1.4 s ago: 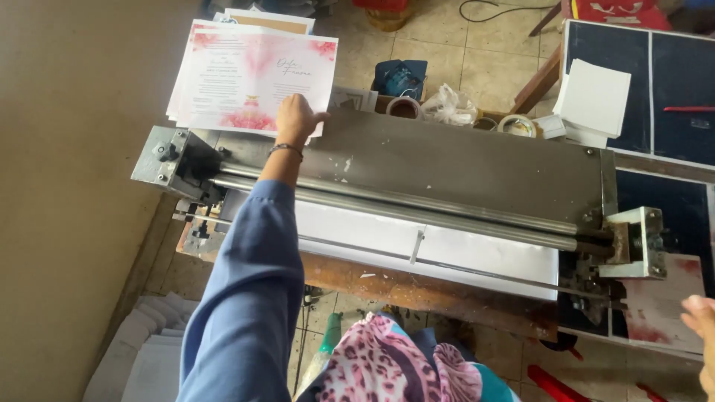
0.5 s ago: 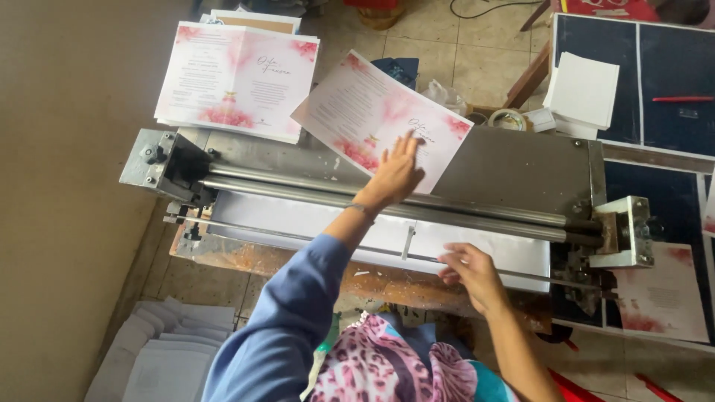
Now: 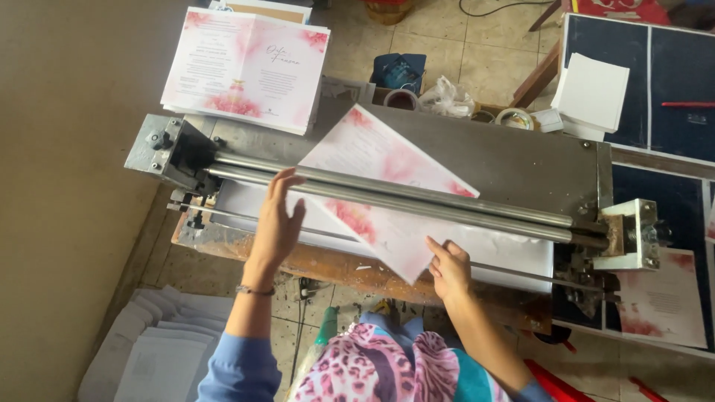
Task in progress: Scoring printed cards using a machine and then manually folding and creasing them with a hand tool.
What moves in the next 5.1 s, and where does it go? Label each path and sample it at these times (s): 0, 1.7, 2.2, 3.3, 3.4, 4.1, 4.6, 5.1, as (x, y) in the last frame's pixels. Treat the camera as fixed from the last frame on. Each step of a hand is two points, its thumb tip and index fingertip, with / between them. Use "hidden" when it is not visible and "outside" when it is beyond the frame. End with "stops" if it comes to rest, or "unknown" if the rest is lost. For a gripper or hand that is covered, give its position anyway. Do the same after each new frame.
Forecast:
pink floral printed card: (382, 192) hidden (712, 199) stops
pink floral printed card: (246, 69) (245, 60) (238, 62) (372, 121) (373, 121) (369, 207) (370, 264) (438, 234)
left hand: (300, 201)/(305, 177) (317, 104)/(292, 90) (298, 95)/(301, 100) (372, 175)/(382, 149) (394, 169)/(402, 144) (314, 200)/(323, 181) (280, 250)/(289, 226) (416, 247)/(417, 230)
right hand: (428, 240)/(433, 248) (653, 272)/(671, 264) (629, 296)/(646, 280) (427, 236)/(427, 229) (428, 239)/(428, 232) (425, 246)/(430, 246) (416, 278)/(417, 269) (506, 279)/(541, 243)

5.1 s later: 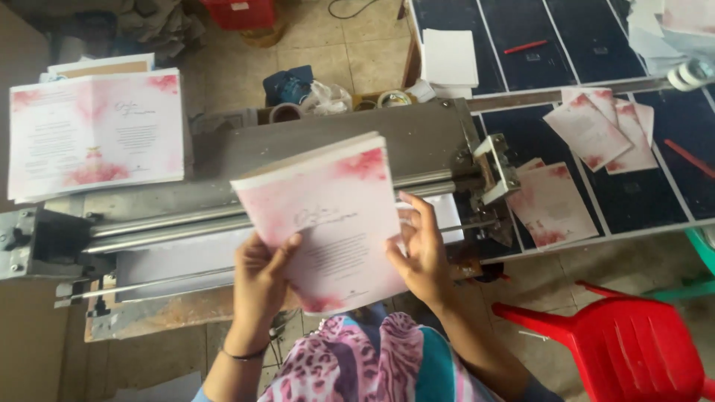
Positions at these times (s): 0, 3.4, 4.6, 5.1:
pink floral printed card: (587, 132) (655, 109) outside outside
pink floral printed card: (324, 223) (640, 105) (640, 105) (672, 104)
red stick creasing tool: (689, 159) (689, 159) outside outside
left hand: (297, 243)/(297, 227) (582, 135)/(568, 115) (617, 137)/(614, 121) (649, 113)/(654, 110)

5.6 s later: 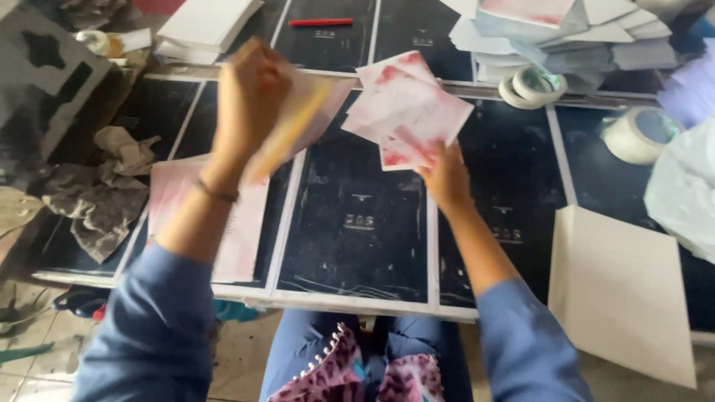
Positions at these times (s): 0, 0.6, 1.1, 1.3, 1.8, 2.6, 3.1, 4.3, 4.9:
pink floral printed card: (296, 117) (431, 236) (392, 251) (392, 249) (392, 249) (389, 252) (391, 248) (402, 242) (398, 241)
red stick creasing tool: (418, 150) (496, 252) (626, 275) outside (613, 355) (517, 272) (494, 254) (471, 254) (390, 286)
white insert board: hidden hidden (626, 293) (631, 293) (555, 254) (445, 244) (440, 251) hidden hidden
left hand: (279, 86)/(287, 76) (357, 241)/(364, 223) (289, 302)/(276, 297) (284, 281)/(278, 275) (380, 283)/(383, 272) (392, 296)/(386, 283) (388, 301)/(388, 280) (413, 291)/(405, 247) (422, 356)/(436, 344)
right hand: (420, 168)/(429, 145) (482, 279)/(503, 247) (592, 293)/(621, 308) (661, 320)/(701, 339) (598, 294)/(611, 280) (485, 274)/(496, 258) (477, 276)/(490, 262) (451, 282)/(466, 262) (387, 280)/(384, 284)

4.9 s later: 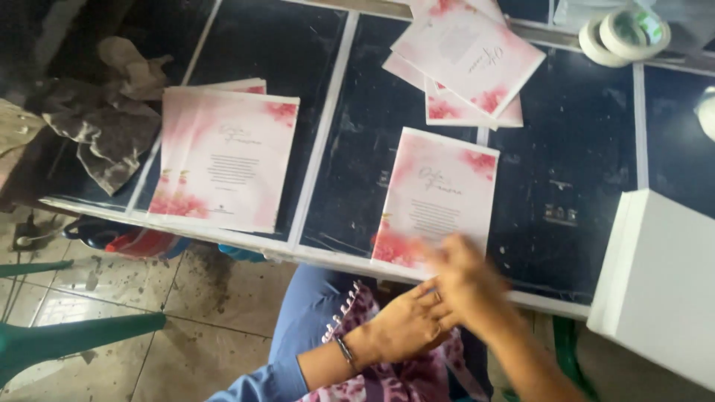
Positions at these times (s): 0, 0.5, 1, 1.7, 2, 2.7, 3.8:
pink floral printed card: (469, 54) (469, 54) (469, 54) (469, 54) (468, 47) (475, 159) (480, 229)
pink floral printed card: (436, 203) (438, 206) (443, 206) (248, 156) (222, 166) stops
red stick creasing tool: (430, 255) (377, 239) (430, 250) (505, 93) (497, 102) (591, 254) (545, 254)
left hand: (448, 326)/(464, 315) (445, 329)/(467, 311) (379, 247)/(369, 219) (182, 187)/(173, 170) (194, 204)/(185, 186) (426, 186)/(427, 185) (391, 207)/(399, 204)
right hand: (425, 247)/(419, 250) (384, 226)/(397, 233) (436, 256)/(422, 239) (498, 116)/(517, 108) (494, 111)/(504, 103) (529, 227)/(542, 222) (526, 278)/(535, 283)

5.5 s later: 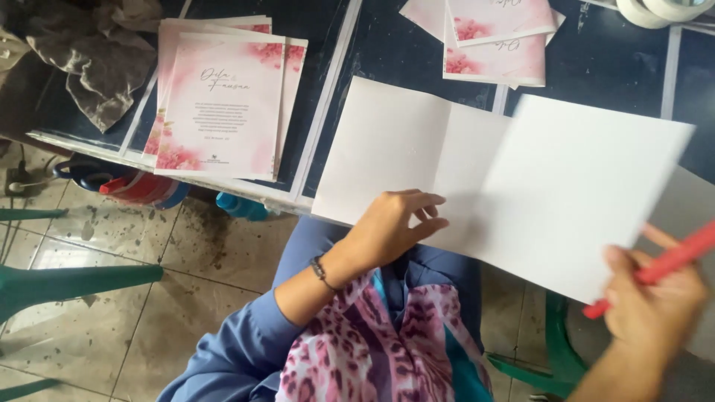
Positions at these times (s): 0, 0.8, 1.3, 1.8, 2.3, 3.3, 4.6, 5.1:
pink floral printed card: (433, 173) (434, 173) (439, 171) (419, 168) (449, 169) (446, 171) (214, 79) (214, 79)
pink floral printed card: (494, 60) (494, 60) (494, 60) (494, 60) (494, 60) (494, 60) outside (517, 136)
red stick creasing tool: (659, 268) (580, 224) (557, 199) (534, 190) (513, 211) (499, 126) outside (593, 33)
white insert board: (581, 195) (500, 182) (494, 185) (474, 181) hidden hidden hidden hidden
left hand: (443, 224)/(444, 201) (420, 226)/(426, 197) (423, 232)/(431, 224) (370, 216)/(379, 207) (459, 251)/(471, 202) (453, 273)/(482, 259) (297, 145)/(295, 102) (389, 153)/(425, 146)
right hand: (616, 250)/(650, 229) (538, 220)/(555, 203) (523, 221)/(545, 204) (503, 215)/(520, 212) (496, 235)/(523, 207) (505, 150)/(492, 119) outside (572, 88)/(576, 66)

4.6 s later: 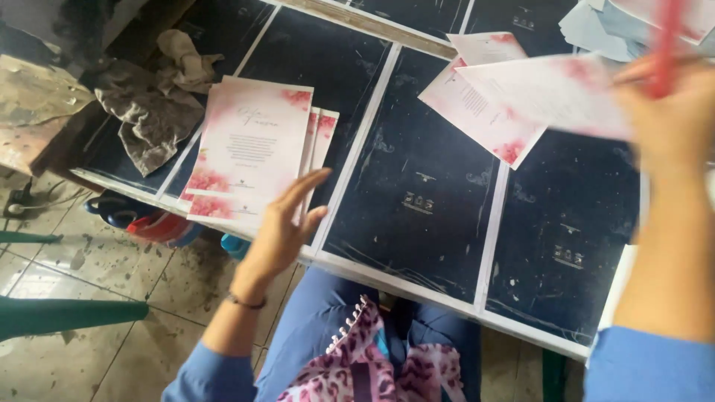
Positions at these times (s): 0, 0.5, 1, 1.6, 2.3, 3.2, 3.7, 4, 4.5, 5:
pink floral printed card: (553, 95) (513, 211) (510, 220) (508, 223) (467, 228) (434, 230) stops
red stick creasing tool: (665, 50) (576, 137) (473, 228) (471, 235) (609, 271) outside (627, 345) (583, 294) (569, 289) (533, 264)
white insert board: hidden hidden hidden hidden (681, 352) (682, 342) (554, 252) (501, 246) (496, 244) (481, 248)
left hand: (326, 210)/(328, 174) (405, 222)/(435, 217) (423, 234)/(450, 232) (433, 245)/(450, 241) (369, 242)/(376, 235) (379, 254)/(381, 238) (446, 282)/(448, 263) (424, 285)/(427, 260) (421, 283)/(424, 264) (416, 302)/(432, 292)
right hand: (585, 92)/(594, 89) (561, 178)/(563, 160) (454, 251)/(468, 244) (448, 256)/(453, 250) (560, 288)/(571, 282) (712, 383)/outside (591, 315)/(617, 304) (534, 285)/(551, 275) (527, 285)/(544, 272) (512, 286)/(528, 276)

